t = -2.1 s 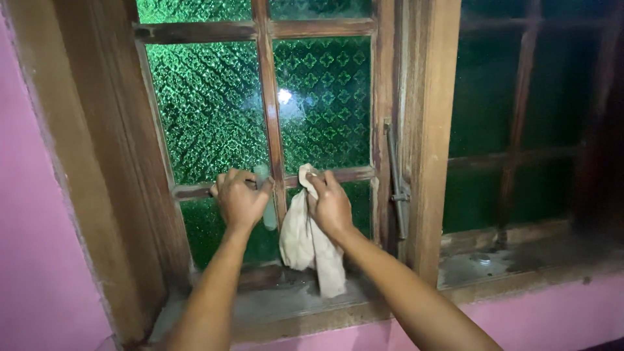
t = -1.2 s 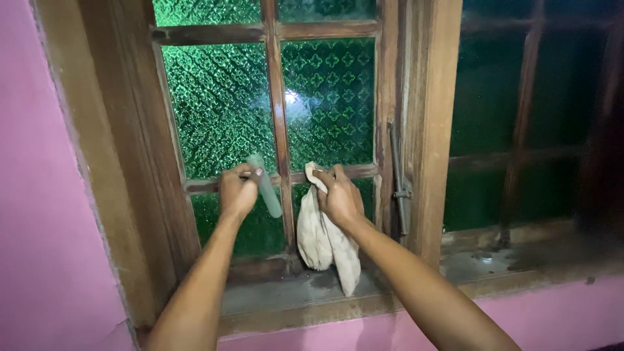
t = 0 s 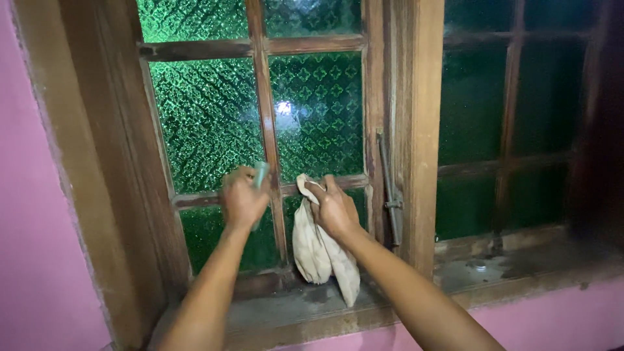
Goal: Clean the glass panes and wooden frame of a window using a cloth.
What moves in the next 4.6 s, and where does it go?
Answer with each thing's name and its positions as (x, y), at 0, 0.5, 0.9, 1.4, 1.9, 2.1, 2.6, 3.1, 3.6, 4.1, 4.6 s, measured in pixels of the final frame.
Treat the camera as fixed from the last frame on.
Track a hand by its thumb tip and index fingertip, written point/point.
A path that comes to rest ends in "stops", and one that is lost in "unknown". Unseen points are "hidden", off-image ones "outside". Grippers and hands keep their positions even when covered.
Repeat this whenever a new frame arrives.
off-white cloth: (321, 247) (330, 235) (294, 244) (319, 238) (317, 238) (329, 238) (305, 242) (304, 244) (333, 247) (290, 250) (326, 244)
right hand: (313, 203)/(305, 185) (341, 186)/(348, 170) (292, 197)/(287, 179) (324, 188)/(328, 170) (322, 190)/(323, 173) (345, 184)/(355, 171) (306, 197)/(303, 179) (304, 194)/(312, 170) (332, 194)/(335, 176) (282, 199)/(279, 182) (325, 189)/(333, 173)

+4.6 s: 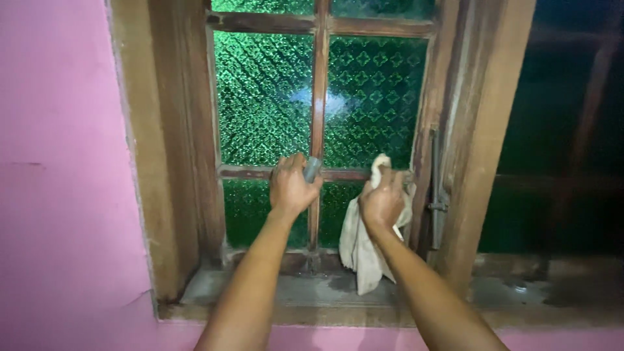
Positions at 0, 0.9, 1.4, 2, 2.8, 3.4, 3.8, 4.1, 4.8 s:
off-white cloth: (364, 239) (345, 242) (342, 270) (348, 270) (320, 225) (324, 223) (293, 209) (284, 208) (315, 225)
small translucent spray bottle: (311, 171) (302, 171) (296, 177) (294, 181) (257, 188) (242, 196) (237, 194) stops
left hand: (317, 177)/(304, 166) (310, 177)/(297, 164) (303, 181)/(289, 173) (299, 187)/(288, 171) (263, 193)/(248, 174) (247, 200)/(233, 176) (241, 199)/(228, 171) stops
right hand: (370, 183)/(381, 167) (344, 196)/(346, 174) (316, 258)/(305, 244) (325, 244)/(313, 234) (318, 180)/(313, 159) (309, 195)/(301, 173) (262, 189)/(247, 168) (246, 191)/(230, 165) (302, 196)/(285, 175)

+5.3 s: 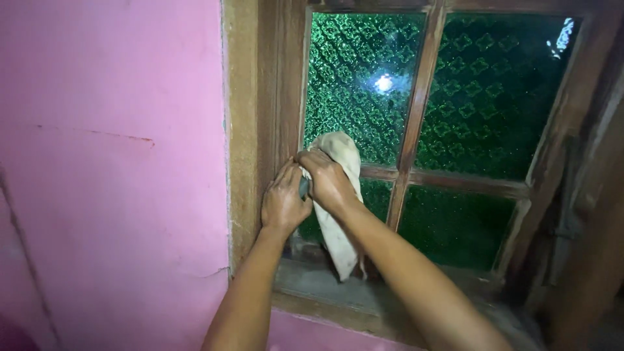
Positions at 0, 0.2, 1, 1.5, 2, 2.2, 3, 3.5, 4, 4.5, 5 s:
off-white cloth: (338, 207) (348, 207) (381, 227) (336, 213) (392, 228) (381, 225) (370, 221) (341, 214) (351, 216) (382, 224) (327, 209)
small translucent spray bottle: (303, 187) (306, 188) (311, 189) (305, 186) (307, 186) (308, 185) (302, 180) (305, 174) (307, 178) (307, 180) (300, 184)
left hand: (307, 195)/(300, 168) (307, 195)/(302, 165) (312, 196)/(302, 165) (307, 193)/(299, 166) (310, 193)/(299, 162) (310, 192)/(298, 160) (306, 187)/(291, 156) (310, 186)/(296, 153) (310, 187)/(297, 157) (312, 187)/(298, 157) (302, 187)/(296, 164)
right hand: (312, 176)/(298, 160) (322, 177)/(309, 162) (367, 197)/(354, 174) (316, 180)/(303, 164) (382, 195)/(374, 182) (370, 185)/(359, 171) (359, 185)/(349, 168) (326, 176)/(319, 155) (339, 178)/(329, 167) (376, 185)/(365, 168) (305, 173)/(295, 155)

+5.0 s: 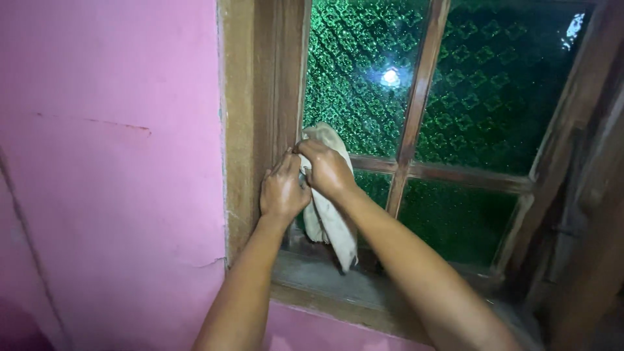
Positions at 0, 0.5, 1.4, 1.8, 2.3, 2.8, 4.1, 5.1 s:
off-white cloth: (329, 205) (376, 213) (316, 246) (320, 247) (322, 258) (366, 256) (401, 244) (438, 270)
small translucent spray bottle: (301, 179) (303, 180) (296, 164) (294, 170) (298, 174) (304, 192) (350, 199) (428, 188)
left hand: (303, 182)/(297, 160) (304, 187)/(296, 155) (304, 169)/(287, 147) (303, 175)/(286, 156) (306, 179)/(290, 162) (312, 195)/(296, 175) (355, 202)/(342, 186) (435, 192)/(421, 169)
right hand: (307, 169)/(297, 151) (374, 185)/(360, 173) (309, 224)/(293, 208) (312, 230)/(295, 210) (316, 261)/(298, 250) (371, 261)/(357, 245) (409, 243)/(397, 217) (459, 255)/(472, 219)

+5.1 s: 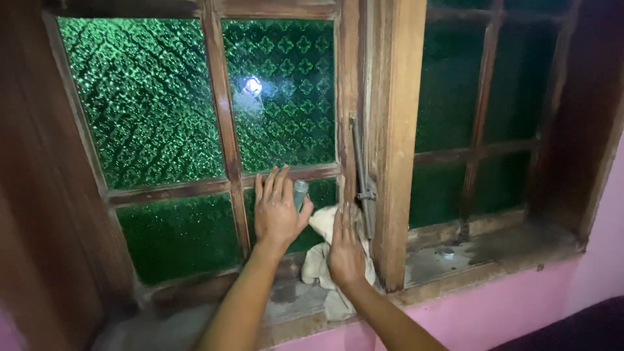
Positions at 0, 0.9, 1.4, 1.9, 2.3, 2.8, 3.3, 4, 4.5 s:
off-white cloth: (329, 263) (328, 253) (328, 212) (323, 219) (329, 196) (323, 210) (326, 216) (324, 150) (322, 101)
small translucent spray bottle: (299, 195) (299, 189) (296, 184) (294, 186) (294, 183) (293, 181) (292, 183) (281, 125) (273, 97)
left hand: (306, 198)/(289, 180) (306, 191)/(288, 171) (304, 187)/(287, 173) (301, 187)/(286, 174) (303, 185)/(286, 174) (301, 182)/(284, 171) (301, 185)/(284, 174) (291, 125)/(270, 107) (279, 100)/(260, 79)
right hand: (341, 244)/(342, 210) (342, 218)/(344, 182) (333, 164)/(339, 131) (321, 188)/(335, 156) (333, 147)/(332, 114) (332, 171)/(333, 138) (321, 184)/(324, 152) (341, 83)/(353, 60) (340, 28)/(357, 9)

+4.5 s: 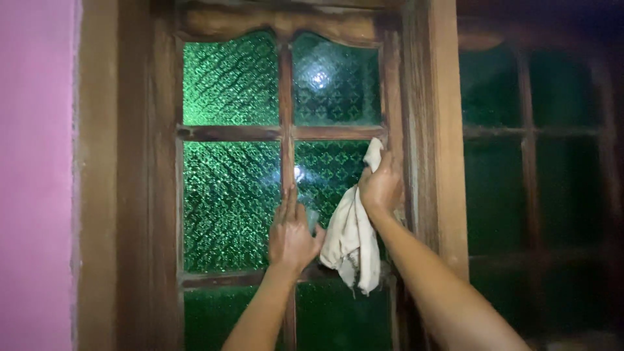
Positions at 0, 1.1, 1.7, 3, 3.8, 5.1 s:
off-white cloth: (355, 226) (333, 186) (354, 190) (335, 202) (353, 199) (384, 245)
small translucent spray bottle: (311, 222) (310, 209) (313, 211) (309, 176) (306, 178) (305, 179)
left hand: (316, 226)/(300, 207) (317, 218)/(297, 189) (319, 215)/(301, 200) (316, 181)/(296, 152) (312, 181)/(292, 150) (308, 183)/(289, 158)
right hand: (370, 167)/(383, 154) (328, 126)/(331, 111) (364, 129)/(371, 115) (298, 135)/(301, 118) (352, 125)/(351, 113) (384, 173)/(385, 167)

